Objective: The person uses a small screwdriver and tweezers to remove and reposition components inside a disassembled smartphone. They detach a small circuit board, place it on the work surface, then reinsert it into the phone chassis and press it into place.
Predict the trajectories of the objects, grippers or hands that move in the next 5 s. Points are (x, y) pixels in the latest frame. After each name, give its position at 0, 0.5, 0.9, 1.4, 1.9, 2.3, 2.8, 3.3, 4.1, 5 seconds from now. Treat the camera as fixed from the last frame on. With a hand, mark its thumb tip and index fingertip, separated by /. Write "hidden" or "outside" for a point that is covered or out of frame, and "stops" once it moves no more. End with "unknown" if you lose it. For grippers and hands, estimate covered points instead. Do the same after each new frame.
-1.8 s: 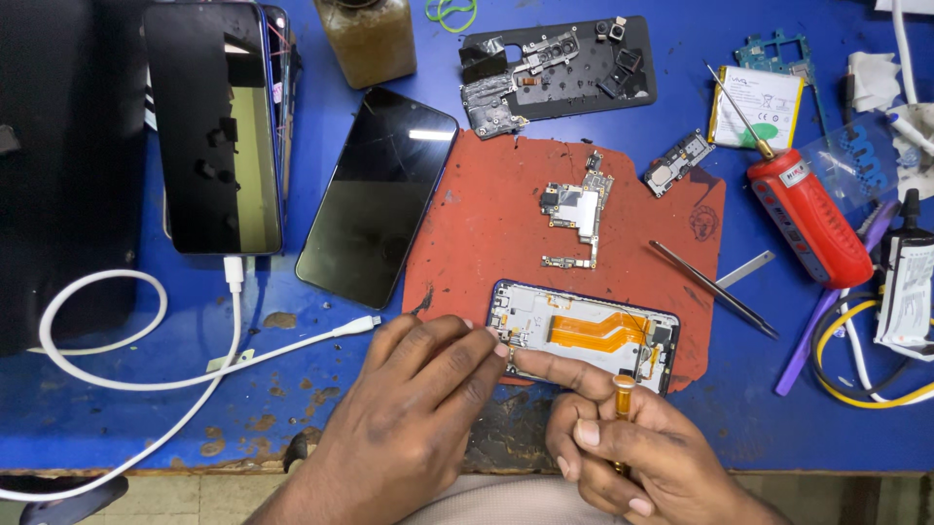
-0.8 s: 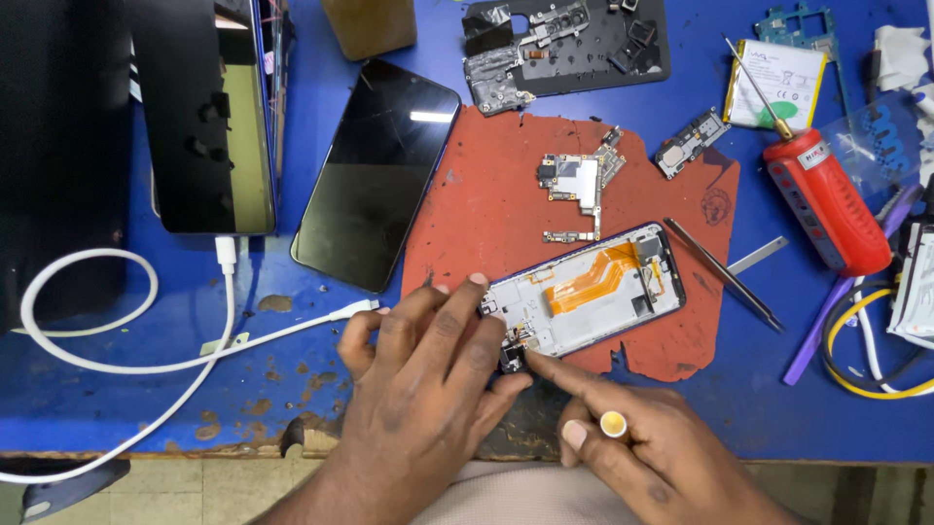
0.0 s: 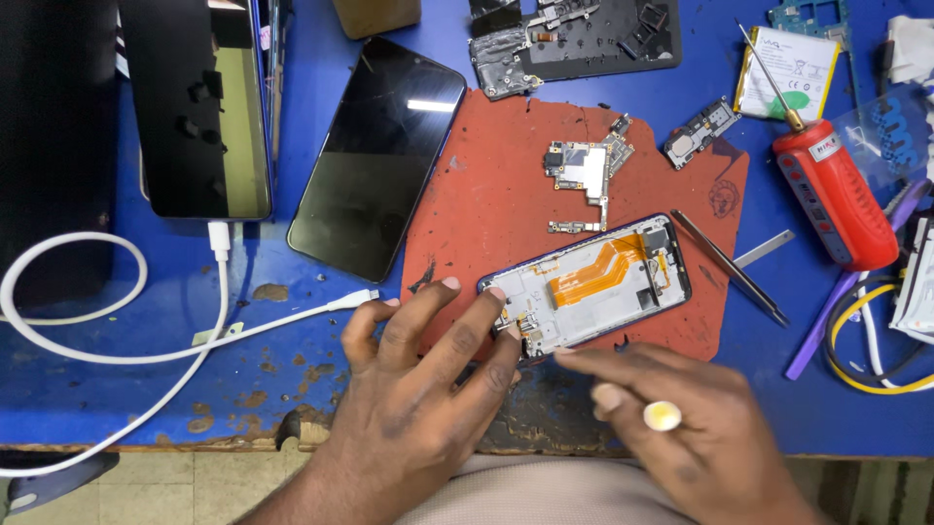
gold precision screwdriver: (660, 417) (600, 423) (596, 426) (597, 426) (596, 427) (567, 420) (575, 417) (741, 409) (630, 402) (631, 400)
small circuit board with black connector: (515, 332) (517, 328) (515, 328) (519, 342) (514, 342) (501, 335) (506, 323) (518, 323) (533, 328) (535, 331)
left hand: (495, 387)/(506, 347) (500, 389)/(511, 344) (500, 388)/(521, 344) (497, 376)/(500, 329) (493, 374)/(495, 335) (474, 371)/(485, 332) (489, 373)/(497, 333) (498, 378)/(510, 337) (539, 371)/(519, 334) (506, 384)/(528, 347)
right hand: (605, 400)/(581, 357) (588, 406)/(543, 340) (592, 409)/(543, 338) (588, 403)/(543, 339) (584, 399)/(538, 336) (571, 404)/(513, 331) (583, 403)/(527, 339) (822, 415)/(693, 378) (593, 393)/(600, 376) (592, 387)/(600, 372)

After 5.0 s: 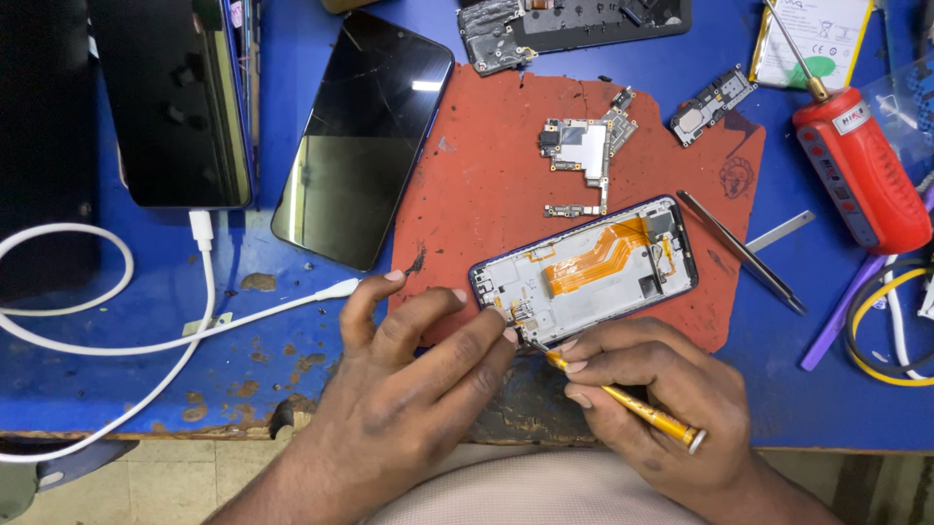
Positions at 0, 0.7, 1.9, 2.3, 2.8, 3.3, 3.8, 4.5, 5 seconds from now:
open phone chassis with orange ribbon cable: (584, 271) (583, 271) (567, 272) (567, 270) (565, 266) (564, 266) (568, 263) (559, 269) (551, 268)
gold precision screwdriver: (622, 397) (621, 396) (880, 192) outside outside outside outside (607, 104) (602, 139)
small circuit board with black connector: (521, 324) (522, 322) (499, 319) (496, 320) (495, 316) (492, 315) (496, 313) (491, 320) (481, 318)
left hand: (490, 379)/(512, 340) (487, 376)/(504, 341) (482, 376)/(497, 337) (484, 374)/(497, 340) (487, 371)/(499, 342) (484, 368)/(497, 335) (487, 367)/(503, 334) (474, 367)/(491, 334) (471, 363)/(488, 333)
right hand: (582, 382)/(590, 367) (580, 382)/(588, 366) (807, 206)/(820, 197) (791, 12)/outside outside outside outside (578, 138)/(641, 57) (576, 169)/(643, 89)

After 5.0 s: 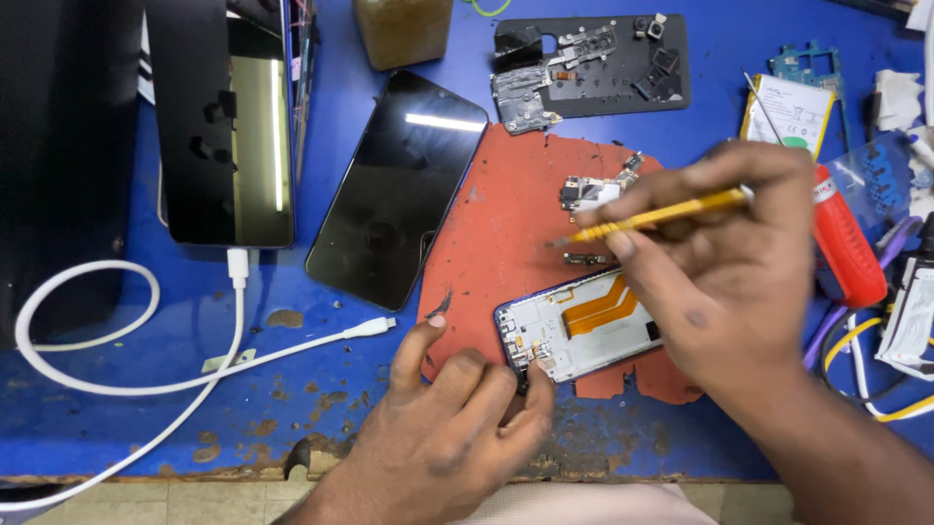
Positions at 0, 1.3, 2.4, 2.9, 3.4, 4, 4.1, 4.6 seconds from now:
open phone chassis with orange ribbon cable: (593, 319) (584, 317) (586, 323) (605, 318) (608, 332) stops
gold precision screwdriver: (657, 216) (619, 335) (548, 382) (559, 380) (569, 379) (762, 100) (742, 87) (736, 61)
left hand: (519, 406)/(533, 378) (518, 409)/(530, 386) (510, 436)/(511, 420) (518, 428)/(516, 425) (515, 441)/(542, 405) (509, 431)/(547, 385) (511, 435)/(546, 383) (517, 429)/(530, 387)
right hand: (628, 237)/(699, 181) (604, 356)/(663, 318) (530, 415)/(554, 378) (592, 444)/(569, 408) (562, 403)/(560, 365) (711, 104)/(817, 56) (698, 96)/(788, 51) (706, 76)/(778, 39)

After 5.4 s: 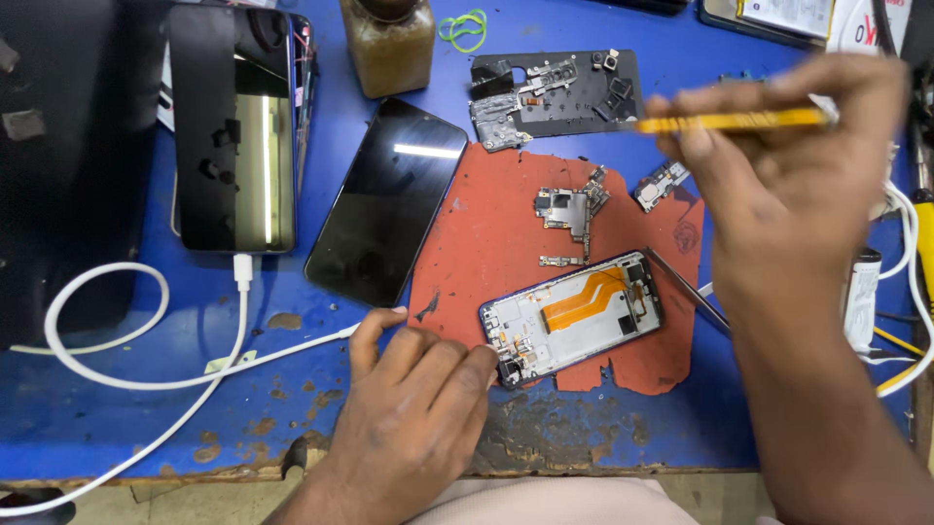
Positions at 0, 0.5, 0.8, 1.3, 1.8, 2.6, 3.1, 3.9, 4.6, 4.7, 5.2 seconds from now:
gold precision screwdriver: (730, 121) (630, 386) (615, 391) (606, 393) (603, 399) (600, 399) (626, 396) (635, 397) (597, 392) (589, 393) hidden
small circuit board with black connector: (511, 369) (522, 374) (525, 375) (515, 375) (514, 372) (514, 374) (515, 369) (518, 353) (518, 349) (518, 349) (509, 351)
left hand: (481, 388)/(487, 351) (510, 403)/(510, 366) (510, 406)/(513, 385) (494, 397)/(492, 380) (502, 397)/(489, 384) (505, 399)/(490, 381) (502, 403)/(503, 365) (494, 415)/(530, 370) (493, 403)/(529, 364) (493, 403)/(529, 364) (478, 412)/(516, 365)
right hand: (698, 136)/(767, 118) (616, 394)/(683, 378) (599, 401)/(661, 388) (598, 402)/(663, 389) (588, 405)/(655, 400) (581, 409)/(642, 400) (606, 396)/(659, 379) (609, 399)/(661, 381) (578, 394)/(612, 384) (573, 398)/(595, 385) (550, 416)/(552, 383)

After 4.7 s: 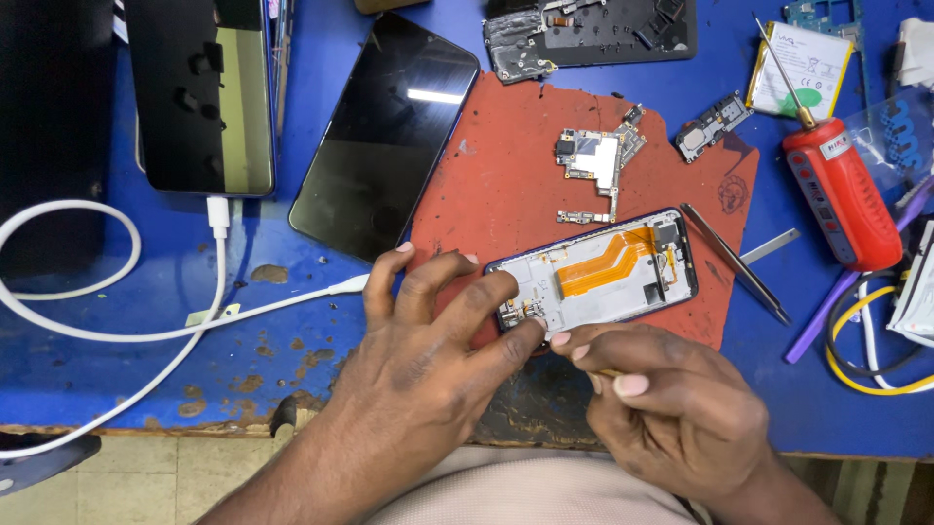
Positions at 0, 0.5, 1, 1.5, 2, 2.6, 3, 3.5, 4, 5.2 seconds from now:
open phone chassis with orange ribbon cable: (591, 276) (577, 279) (575, 280) (572, 279) (573, 280) (573, 275) (598, 269) (600, 273) (595, 286) (592, 274)
gold precision screwdriver: (606, 373) hidden hidden hidden (638, 336) (573, 349) (600, 274) (637, 173) (678, 62) outside
small circuit board with black connector: (525, 316) (513, 319) (511, 320) (509, 320) (508, 330) (515, 331) (517, 331) (520, 332) (523, 332) (523, 325)
left hand: (493, 376)/(536, 335) (475, 384)/(521, 336) (477, 377)/(506, 341) (478, 374)/(504, 339) (470, 375)/(493, 344) (461, 379)/(493, 342) (486, 367)/(511, 341) (483, 375)/(516, 329) (483, 378)/(511, 341) (480, 369)/(510, 332)
right hand: (586, 377)/(614, 366) (557, 396)/(562, 359) (562, 401)/(587, 384) (558, 410)/(563, 376) (587, 353)/(624, 313) (556, 361)/(581, 352) (575, 394)/(538, 354) (542, 372)/(546, 325) (694, 77)/(653, 19) outside

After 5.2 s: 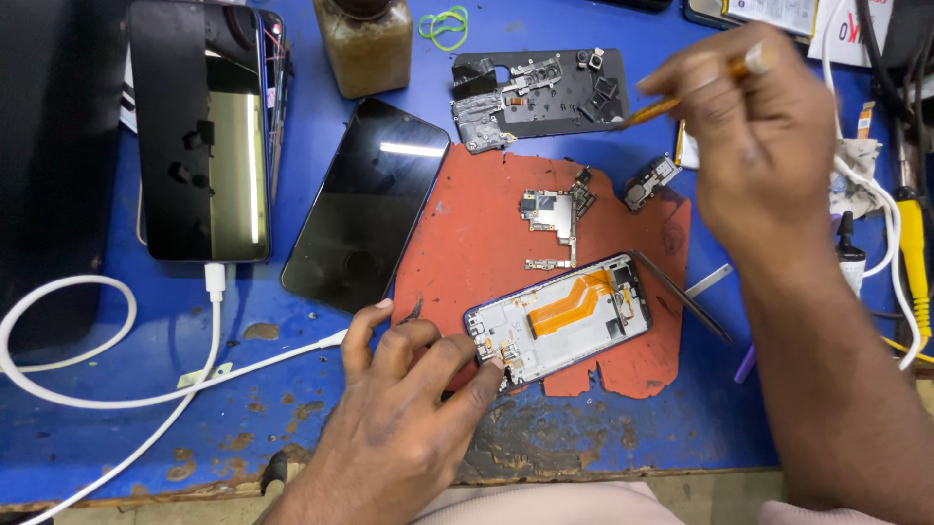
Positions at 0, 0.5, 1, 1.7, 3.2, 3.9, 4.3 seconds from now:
open phone chassis with orange ribbon cable: (558, 318) (557, 318) (560, 324) (561, 359) (558, 354) (543, 351) (544, 341)
gold precision screwdriver: (686, 95) (623, 89) (700, 224) (608, 404) (591, 417) (585, 414) (602, 409)
small circuit board with black connector: (502, 366) (501, 368) (503, 381) (497, 414) (489, 409) (488, 402) (491, 379)
left hand: (466, 409)/(491, 373) (476, 405)/(489, 366) (477, 405)/(483, 365) (485, 431)/(475, 398) (486, 427)/(473, 405) (459, 427)/(473, 402) (456, 426)/(490, 396)
right hand: (688, 68)/(667, 89) (621, 91)/(661, 63) (687, 240)/(766, 214) (603, 413)/(665, 413) (587, 426)/(649, 422) (580, 426)/(611, 402) (603, 412)/(643, 387)

